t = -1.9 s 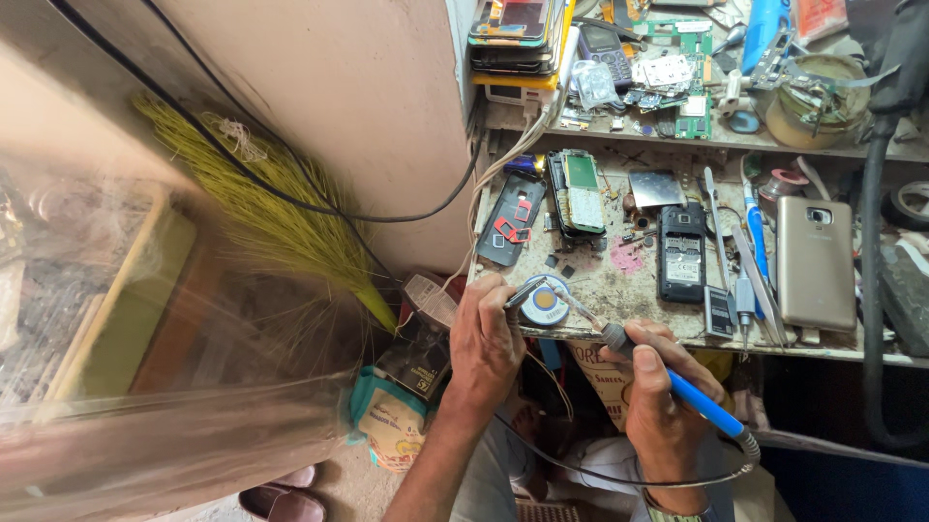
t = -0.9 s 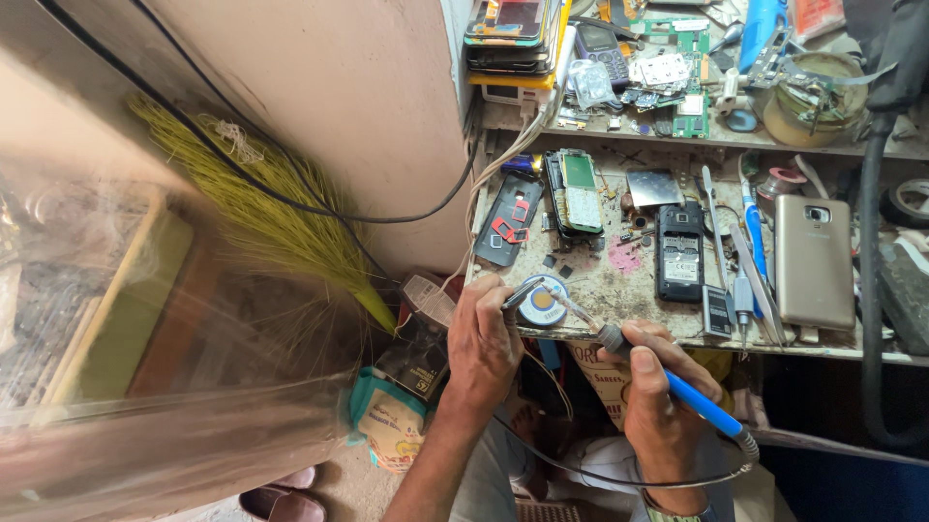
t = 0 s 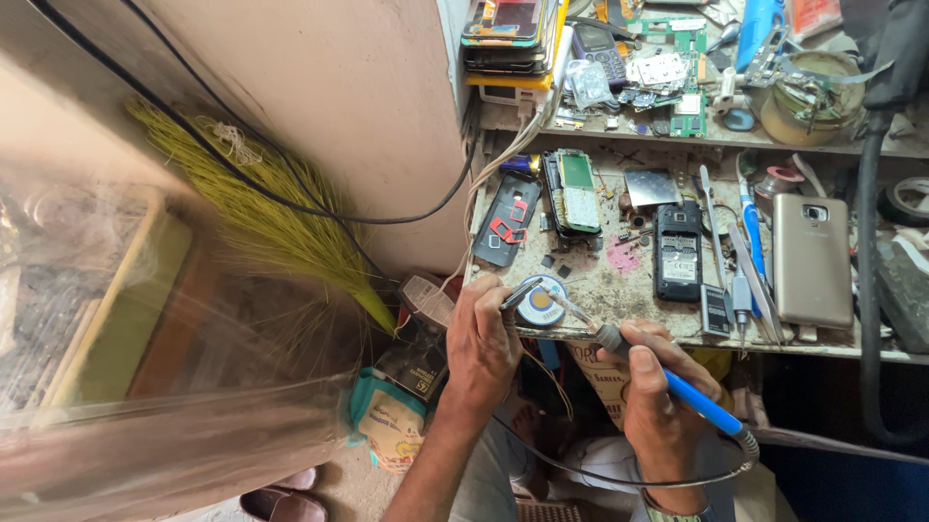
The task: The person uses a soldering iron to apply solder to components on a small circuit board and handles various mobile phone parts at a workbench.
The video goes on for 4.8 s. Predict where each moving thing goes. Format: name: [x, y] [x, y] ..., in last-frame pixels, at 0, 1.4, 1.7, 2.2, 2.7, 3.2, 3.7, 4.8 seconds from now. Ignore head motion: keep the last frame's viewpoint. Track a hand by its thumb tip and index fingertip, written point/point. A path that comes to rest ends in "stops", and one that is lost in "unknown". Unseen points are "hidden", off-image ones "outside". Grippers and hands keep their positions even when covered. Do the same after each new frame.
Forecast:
blue-handled soldering iron: [665, 380] [667, 381] [665, 380] [664, 380] [667, 380] [667, 381] [714, 392] [652, 391]
right hand: [643, 351]/[628, 327] [643, 356]/[627, 329] [640, 354]/[625, 330] [636, 355]/[624, 330] [641, 355]/[626, 330] [641, 356]/[626, 329] [695, 359]/[688, 332] [622, 355]/[627, 337]

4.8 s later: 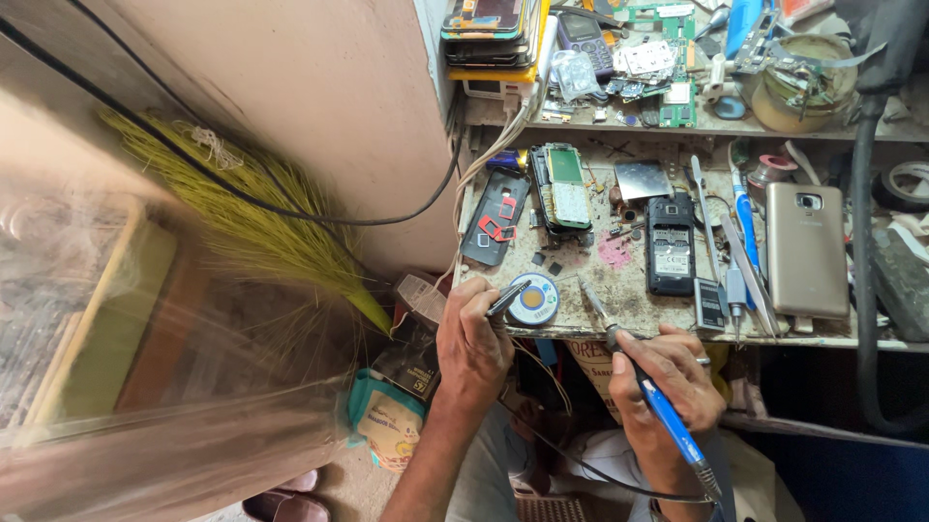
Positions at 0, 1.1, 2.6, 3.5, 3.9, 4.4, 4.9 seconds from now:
blue-handled soldering iron: [647, 389] [668, 381] [660, 380] [661, 380] [665, 380] [676, 379] [666, 381]
right hand: [616, 352]/[622, 335] [646, 355]/[626, 328] [633, 354]/[617, 328] [634, 352]/[619, 327] [637, 350]/[619, 327] [655, 351]/[636, 326] [637, 353]/[620, 326]

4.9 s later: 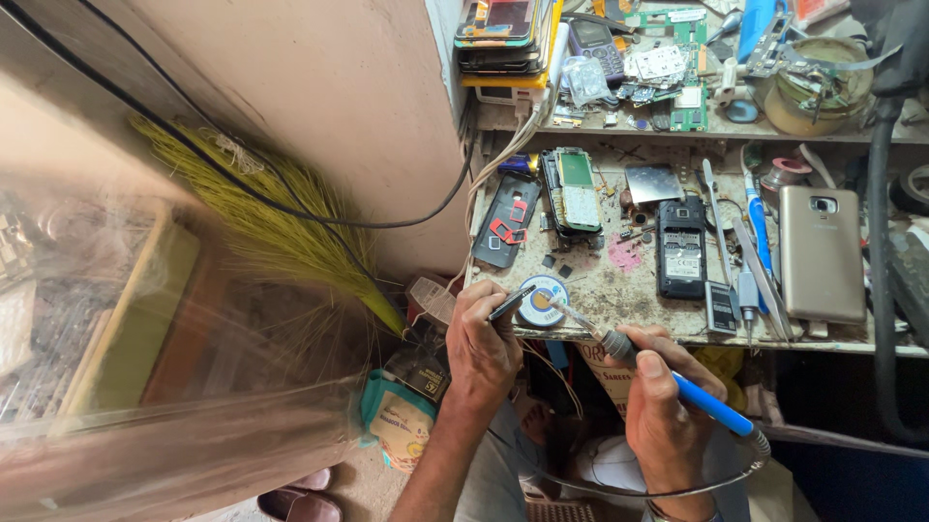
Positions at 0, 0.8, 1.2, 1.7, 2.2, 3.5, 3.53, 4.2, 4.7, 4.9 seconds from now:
blue-handled soldering iron: [675, 384] [686, 385] [709, 387] [652, 396] [673, 392] [720, 403] [720, 402] [704, 396] [647, 381] [645, 381]
small flat black phone part: [509, 303] [514, 304] [512, 305] [516, 302] [522, 295] [550, 315] [548, 313] [548, 296] [505, 309] [513, 315]
round blue and white spool: [543, 300] [543, 300] [543, 300] [543, 300] [543, 300] [564, 309] [564, 308] [564, 298] [550, 295] [550, 295]
left hand: [514, 297]/[497, 295] [512, 298]/[498, 295] [511, 298]/[497, 295] [506, 299]/[499, 295] [527, 304]/[514, 289] [567, 335]/[539, 295] [568, 336]/[538, 295] [575, 321]/[533, 275] [521, 302]/[505, 286] [527, 303]/[505, 289]
right hand: [646, 356]/[629, 329] [661, 358]/[643, 332] [679, 354]/[688, 330] [623, 357]/[629, 336] [645, 356]/[649, 334] [696, 369]/[696, 342] [696, 369]/[695, 341] [676, 364]/[681, 334] [620, 343]/[633, 323] [615, 344]/[625, 322]

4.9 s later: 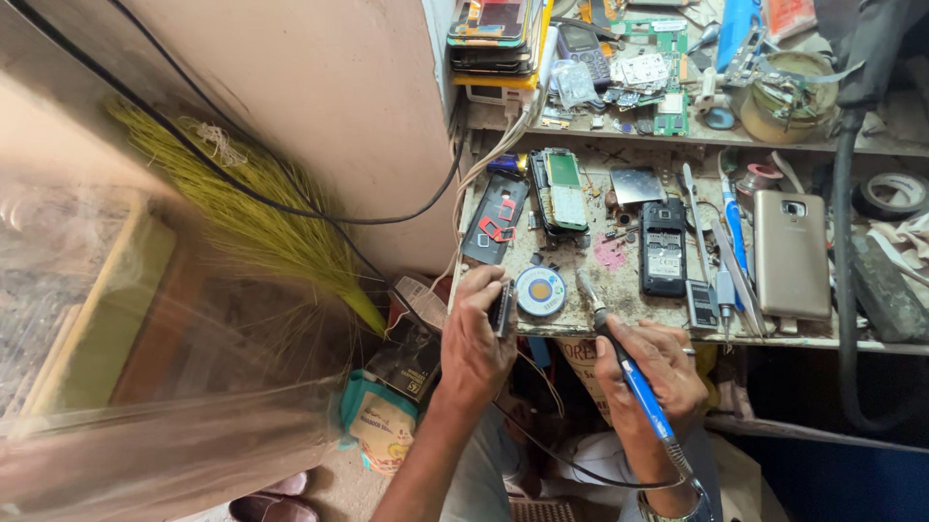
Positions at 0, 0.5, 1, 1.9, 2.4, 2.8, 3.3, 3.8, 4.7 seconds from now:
blue-handled soldering iron: [631, 373] [626, 371] [634, 372] [675, 375] [656, 374] stops
right hand: [602, 337]/[612, 315] [597, 340]/[607, 315] [606, 339]/[617, 320] [652, 359]/[644, 328] [625, 359]/[620, 327] stops

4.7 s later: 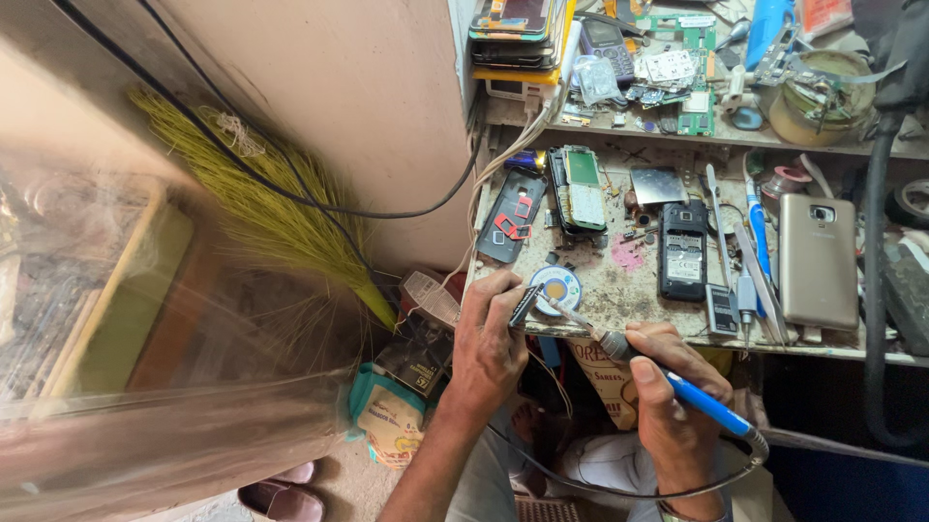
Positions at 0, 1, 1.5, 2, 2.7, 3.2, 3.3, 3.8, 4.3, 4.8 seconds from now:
blue-handled soldering iron: [672, 383] [675, 381] [677, 384] [676, 383] [677, 383] [675, 381] [676, 382] [674, 381] [687, 380] [693, 383]
right hand: [637, 364]/[635, 333] [643, 367]/[638, 335] [644, 365]/[640, 336] [642, 364]/[638, 335] [643, 365]/[636, 334] [643, 360]/[637, 330] [644, 361]/[637, 330] [642, 361]/[636, 331] [661, 359]/[648, 328] [669, 357]/[652, 331]

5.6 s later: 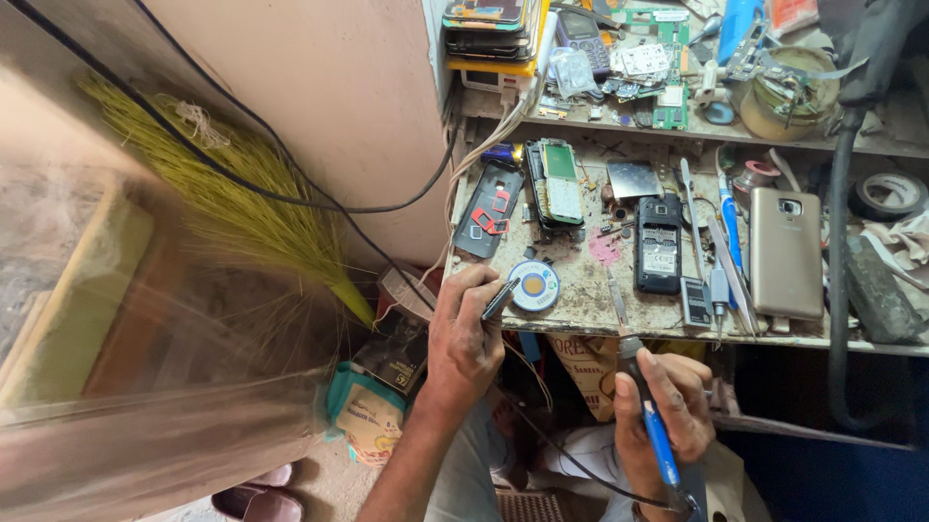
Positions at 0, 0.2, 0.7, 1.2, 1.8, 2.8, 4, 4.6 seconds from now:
blue-handled soldering iron: [646, 400] [635, 405] [634, 395] [662, 372] [630, 365] [676, 386] [709, 388] [656, 371]
right hand: [616, 373]/[641, 351] [604, 369]/[626, 348] [616, 358]/[630, 338] [631, 334]/[639, 315] [599, 333]/[605, 308] [650, 351]/[654, 333] [697, 358]/[671, 339] [630, 348]/[616, 323]

